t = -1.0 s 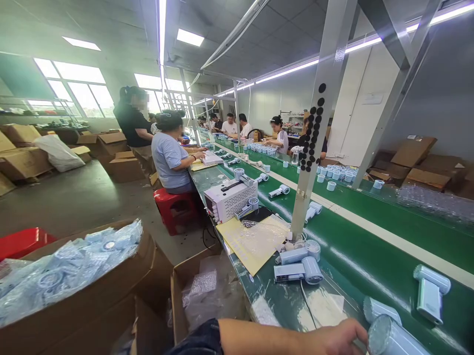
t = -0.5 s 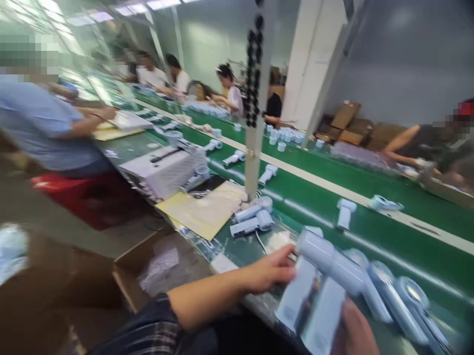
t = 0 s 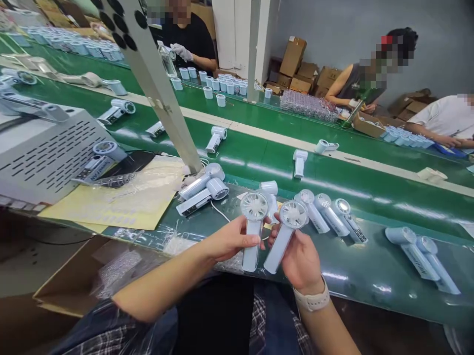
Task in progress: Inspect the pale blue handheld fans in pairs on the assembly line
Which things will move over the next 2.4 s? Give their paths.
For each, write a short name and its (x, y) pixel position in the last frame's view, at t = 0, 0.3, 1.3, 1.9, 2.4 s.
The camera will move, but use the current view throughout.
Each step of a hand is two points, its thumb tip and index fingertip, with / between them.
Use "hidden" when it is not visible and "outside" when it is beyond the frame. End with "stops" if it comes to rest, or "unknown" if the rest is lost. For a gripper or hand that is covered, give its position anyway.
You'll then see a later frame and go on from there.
pale blue handheld fan: (253, 227) (260, 221) (267, 221) (242, 210) (217, 200)
pale blue handheld fan: (285, 233) (289, 235) (292, 230) (389, 328) (324, 242)
left hand: (261, 241)/(267, 224) (257, 224)/(263, 221) (266, 235)/(262, 219) unknown
right hand: (294, 226)/(281, 229) (297, 224)/(282, 228) (297, 230)/(295, 216) (302, 278)/(297, 249) (321, 261)/(329, 215)

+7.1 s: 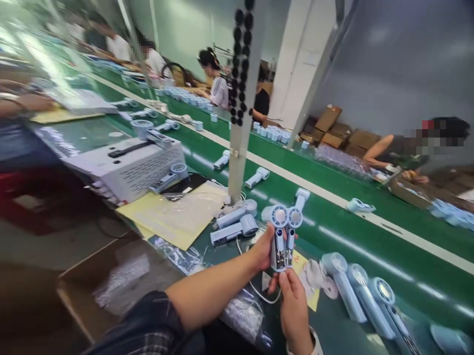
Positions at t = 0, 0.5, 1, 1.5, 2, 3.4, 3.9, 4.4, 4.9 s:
pale blue handheld fan: (279, 235) (272, 229) (278, 239) (269, 229) (267, 224) (285, 257) (284, 252) (288, 258) (289, 253)
pale blue handheld fan: (293, 233) (289, 229) (294, 237) (289, 231) (285, 227) (306, 266) (303, 264) (306, 269) (306, 257)
pale blue handheld fan: (301, 198) (301, 198) (301, 198) (301, 198) (300, 210) (266, 242) stops
white charging cable: (263, 296) (265, 296) (264, 295) (239, 253) stops
white wiping cloth: (313, 275) (313, 275) (313, 275) (313, 275) (313, 275) (318, 273) (308, 288) (312, 274) (315, 256)
left hand: (269, 224)/(284, 239) (262, 218)/(278, 236) (267, 229)/(284, 245) (260, 210)/(277, 230) (259, 206)/(274, 226) (279, 234)/(290, 262) (282, 231)/(291, 257) (285, 236)/(293, 265) (287, 244)/(293, 263)
right hand: (282, 271)/(274, 286) (282, 274)/(273, 284) (290, 269)/(282, 286) (312, 249)/(310, 241) (295, 231)/(292, 230) (310, 263)/(309, 255) (316, 260)/(315, 256) (313, 265)/(313, 254) (320, 264)/(325, 249)

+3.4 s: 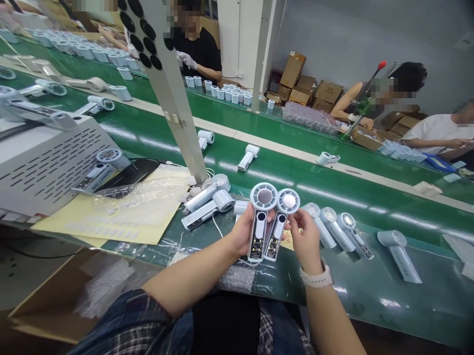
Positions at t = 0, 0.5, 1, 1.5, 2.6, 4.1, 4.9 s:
pale blue handheld fan: (261, 219) (260, 215) (265, 219) (264, 214) (267, 226) (256, 224) (269, 237)
pale blue handheld fan: (281, 221) (280, 220) (282, 223) (280, 213) (300, 235) (300, 240) (297, 247)
white wiping cloth: (295, 223) (286, 238) (289, 226) (291, 210) stops
left hand: (249, 199)/(267, 222) (255, 196)/(268, 217) (258, 200)/(271, 224) (260, 207)/(270, 221) (275, 252)/(273, 230) (262, 239)/(261, 229) (266, 240)/(262, 231)
right hand: (288, 217)/(286, 210) (292, 213)/(290, 210) (289, 218)/(289, 208) (296, 215)/(299, 201) (295, 249)/(290, 239) (295, 249)/(288, 244) (306, 246)/(287, 240)

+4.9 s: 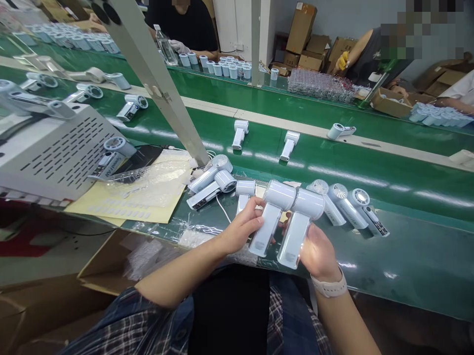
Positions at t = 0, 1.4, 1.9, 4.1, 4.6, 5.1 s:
pale blue handheld fan: (271, 215) (277, 219) (278, 220) hidden (455, 231) (455, 231)
pale blue handheld fan: (301, 225) (305, 226) (301, 227) hidden (472, 250) hidden
pale blue handheld fan: (240, 133) (240, 133) (240, 133) (240, 133) (240, 133) (257, 119)
pale blue handheld fan: (290, 145) (290, 145) (290, 145) (290, 145) (290, 145) (278, 120)
left hand: (266, 217)/(265, 210) (272, 229)/(269, 215) (273, 219)/(268, 218) (267, 208)/(269, 195) (252, 202)/(265, 199) (256, 203)/(266, 202)
right hand: (310, 223)/(291, 217) (314, 219)/(309, 205) (306, 219)/(299, 215) unknown

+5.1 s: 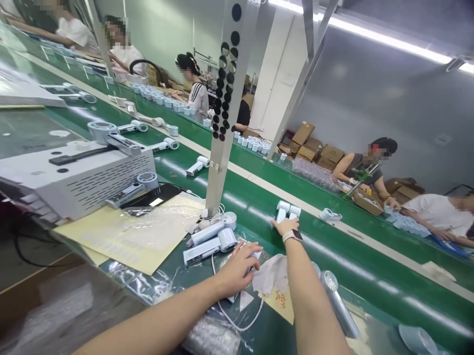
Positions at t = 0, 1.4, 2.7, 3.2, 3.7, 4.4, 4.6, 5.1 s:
pale blue handheld fan: (282, 210) (223, 309) (240, 272) hidden (236, 341) (280, 297) (279, 295) (278, 290)
pale blue handheld fan: (294, 213) hidden (265, 287) hidden hidden (293, 275) (309, 300) (309, 307)
white charging cable: (241, 327) (231, 316) (239, 327) hidden hidden (226, 268) stops
left hand: (249, 271)/(259, 272) (226, 241)/(254, 241) (221, 245)/(247, 259) (220, 264)/(258, 262) (222, 267)/(256, 270) (259, 304)/(266, 279) unknown
right hand: (279, 219)/(284, 216) (247, 297)/(245, 298) (252, 316)/(242, 333) unknown

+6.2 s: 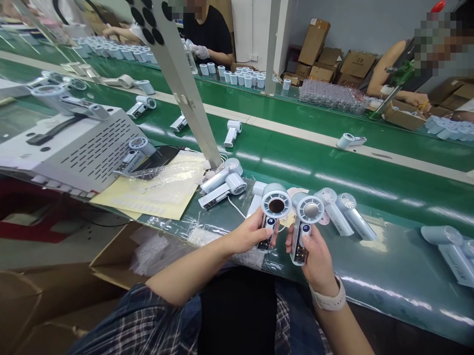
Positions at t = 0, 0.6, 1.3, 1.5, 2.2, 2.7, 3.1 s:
pale blue handheld fan: (272, 213) (273, 212) (275, 215) (277, 217) (286, 225) (285, 222) (292, 223)
pale blue handheld fan: (305, 224) (307, 225) (312, 223) (314, 222) (316, 239) (321, 239) (321, 235)
left hand: (277, 230)/(277, 224) (281, 229)/(278, 221) (269, 215)/(269, 212) (271, 220)/(271, 213) (286, 253)/(289, 230) (281, 227)/(289, 215) (284, 235)/(287, 216)
right hand: (302, 232)/(294, 227) (302, 234)/(294, 229) (307, 232)/(297, 229) (317, 229)/(304, 225) (325, 232)/(307, 231) (333, 235)/(316, 231) (332, 228)/(323, 216)

